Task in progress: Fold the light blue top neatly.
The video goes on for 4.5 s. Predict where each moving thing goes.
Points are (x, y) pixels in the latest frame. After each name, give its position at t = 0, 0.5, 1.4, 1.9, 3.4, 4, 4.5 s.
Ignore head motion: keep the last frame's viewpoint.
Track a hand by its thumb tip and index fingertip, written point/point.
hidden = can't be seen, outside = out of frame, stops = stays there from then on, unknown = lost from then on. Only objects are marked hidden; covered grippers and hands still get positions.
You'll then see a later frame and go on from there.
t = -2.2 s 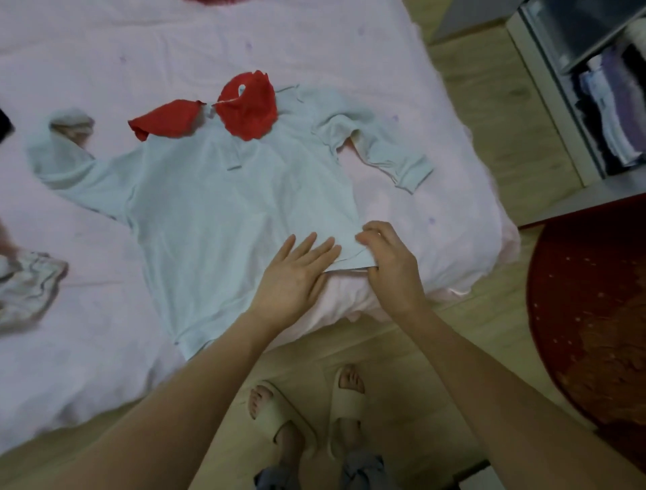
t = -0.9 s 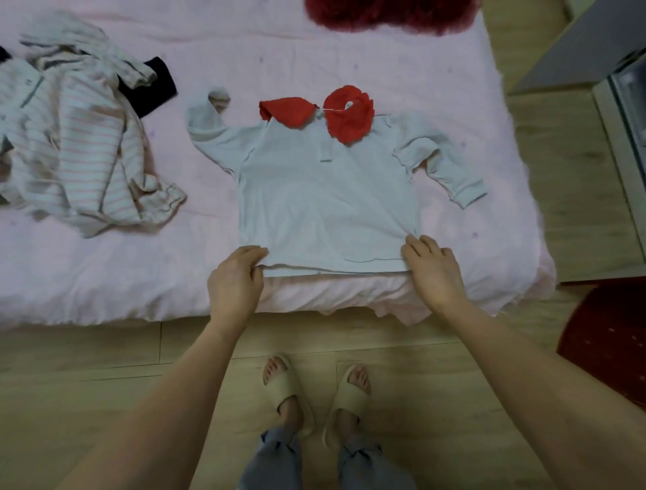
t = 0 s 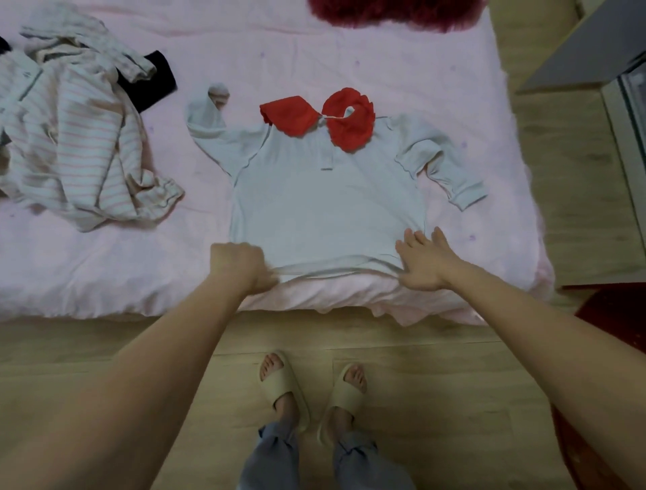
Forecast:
light blue top with red collar: (328, 194) (329, 203) (329, 203) (329, 203) (315, 190) (309, 189) (267, 160)
left hand: (269, 265)/(251, 259) (314, 263)/(305, 215) (298, 218)/(277, 186) (197, 136)/(210, 115) (117, 145)/(111, 163) (91, 142)/(87, 137) (112, 132)/(128, 135)
right hand: (403, 270)/(398, 244) (367, 245)/(376, 207) (384, 195)/(397, 168) (280, 151)/(260, 130) (245, 164)/(245, 157) (247, 177)/(248, 150) (114, 125)/(133, 133)

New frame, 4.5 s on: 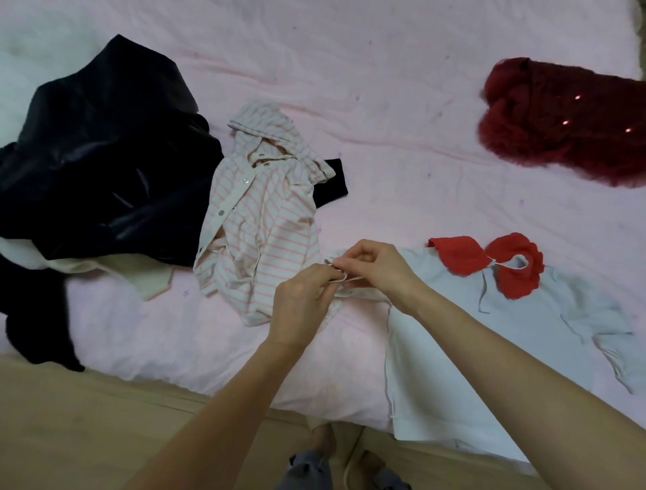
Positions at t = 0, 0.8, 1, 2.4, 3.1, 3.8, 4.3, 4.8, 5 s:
light blue top with red collar: (487, 341) (489, 344) (489, 343) (497, 351) (498, 350) (491, 351) (494, 343) stops
left hand: (339, 277)/(342, 274) (316, 242)/(295, 234) (299, 232)/(295, 245) (438, 311)/(457, 275) (453, 306)/(489, 283) (490, 296)/(476, 292) (486, 269)/(470, 261) (463, 244)/(450, 230) (468, 253)/(450, 235)
right hand: (335, 264)/(342, 267) (357, 237)/(346, 224) (411, 288)/(417, 260) (508, 296)/(509, 298) (516, 286)/(517, 292) (515, 310)/(509, 297) (526, 278)/(503, 264) (520, 261)/(531, 259) (517, 255)/(529, 255)

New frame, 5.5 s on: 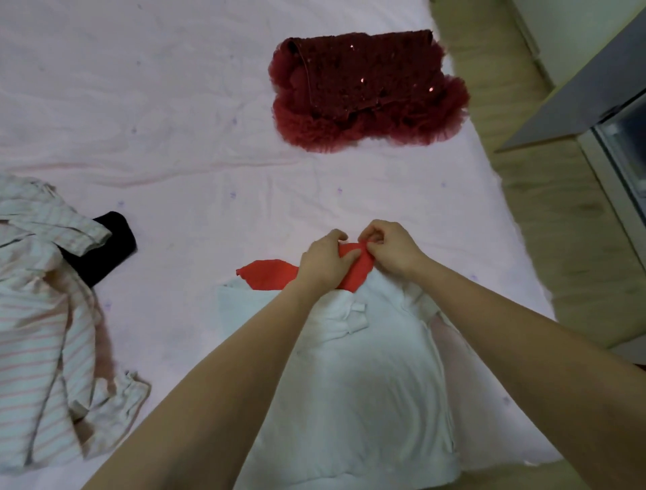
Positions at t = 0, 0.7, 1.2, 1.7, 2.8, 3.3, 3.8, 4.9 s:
light blue top with red collar: (338, 364) (343, 363) (346, 368) (348, 361) (352, 357) (360, 354) (350, 354) (336, 381)
left hand: (355, 248)/(347, 240) (352, 253)/(359, 252) (386, 245)/(388, 226) (443, 313)/(447, 285) (476, 302)/(457, 255) (507, 293)/(493, 255) (484, 301)/(483, 263) (286, 321)/(297, 316)
right hand: (373, 247)/(360, 242) (380, 253)/(380, 257) (460, 263)/(452, 259) (493, 329)/(499, 338) (533, 270)/(535, 284) (529, 287)/(531, 266) (517, 289)/(534, 279) (394, 301)/(377, 278)

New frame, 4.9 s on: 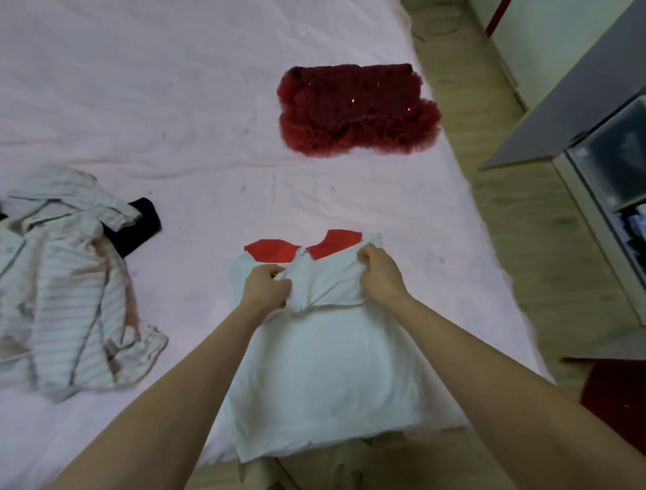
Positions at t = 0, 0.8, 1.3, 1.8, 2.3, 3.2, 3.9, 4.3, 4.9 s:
left hand: (283, 284)/(292, 281) (288, 281)/(280, 295) (289, 296)/(281, 296) (276, 262)/(277, 267) (306, 268)/(276, 252) (293, 266)/(291, 270) (279, 250)/(284, 249) (316, 270)/(323, 260) (304, 278)/(291, 250)
right hand: (372, 272)/(359, 255) (366, 273)/(368, 242) (357, 278)/(364, 244) (355, 282)/(362, 246) (335, 273)/(357, 246) (328, 288)/(351, 248) (325, 290)/(350, 246) stops

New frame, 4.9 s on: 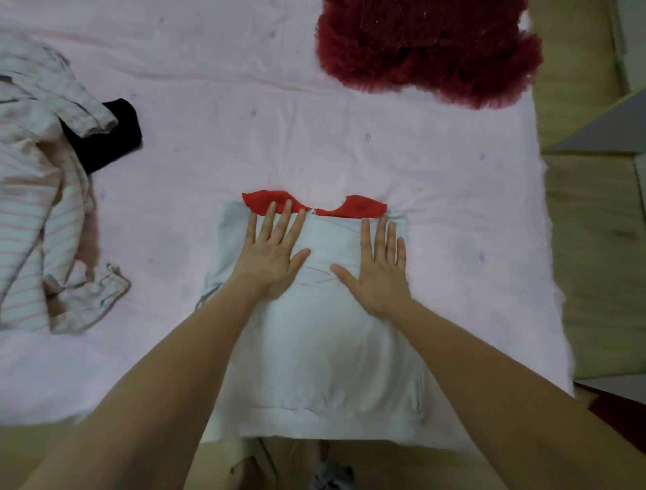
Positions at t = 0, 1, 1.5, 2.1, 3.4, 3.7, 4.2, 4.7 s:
light blue top with red collar: (318, 313) (307, 322) (310, 279) (319, 248) (383, 51) (361, 167) (358, 179) (443, 23)
left hand: (308, 246)/(298, 207) (203, 421)/(236, 401) (191, 244)/(200, 259) (242, 171)/(241, 162) (305, 22)/(314, 21) (287, 170)/(298, 178) (302, 127)/(290, 142) outside
right hand: (334, 262)/(367, 220) (387, 430)/(376, 421) (436, 269)/(418, 256) (399, 192)/(396, 180) (507, 100)/(487, 78) (432, 211)/(417, 210) (424, 172)/(442, 184) outside

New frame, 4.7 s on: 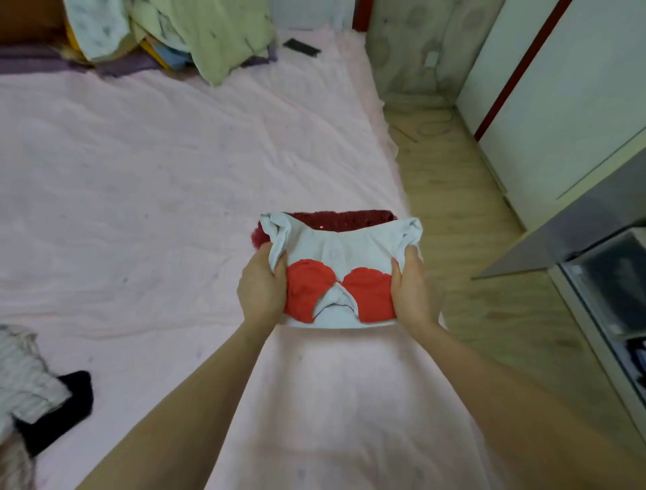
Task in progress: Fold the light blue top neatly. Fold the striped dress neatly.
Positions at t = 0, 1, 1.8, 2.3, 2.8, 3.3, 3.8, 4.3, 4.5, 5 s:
light blue top with red collar: (338, 273) (333, 256) (343, 242) stops
white and pink striped dress: (22, 394) (22, 394) (22, 394) (58, 465) (78, 463) outside outside (92, 486) outside outside
left hand: (278, 250)/(282, 260) (325, 250)/(307, 224) (117, 352)/(119, 338) outside outside outside unknown
right hand: (398, 261)/(406, 260) (360, 246)/(371, 225) (209, 315)/(212, 321) outside outside outside outside outside unknown

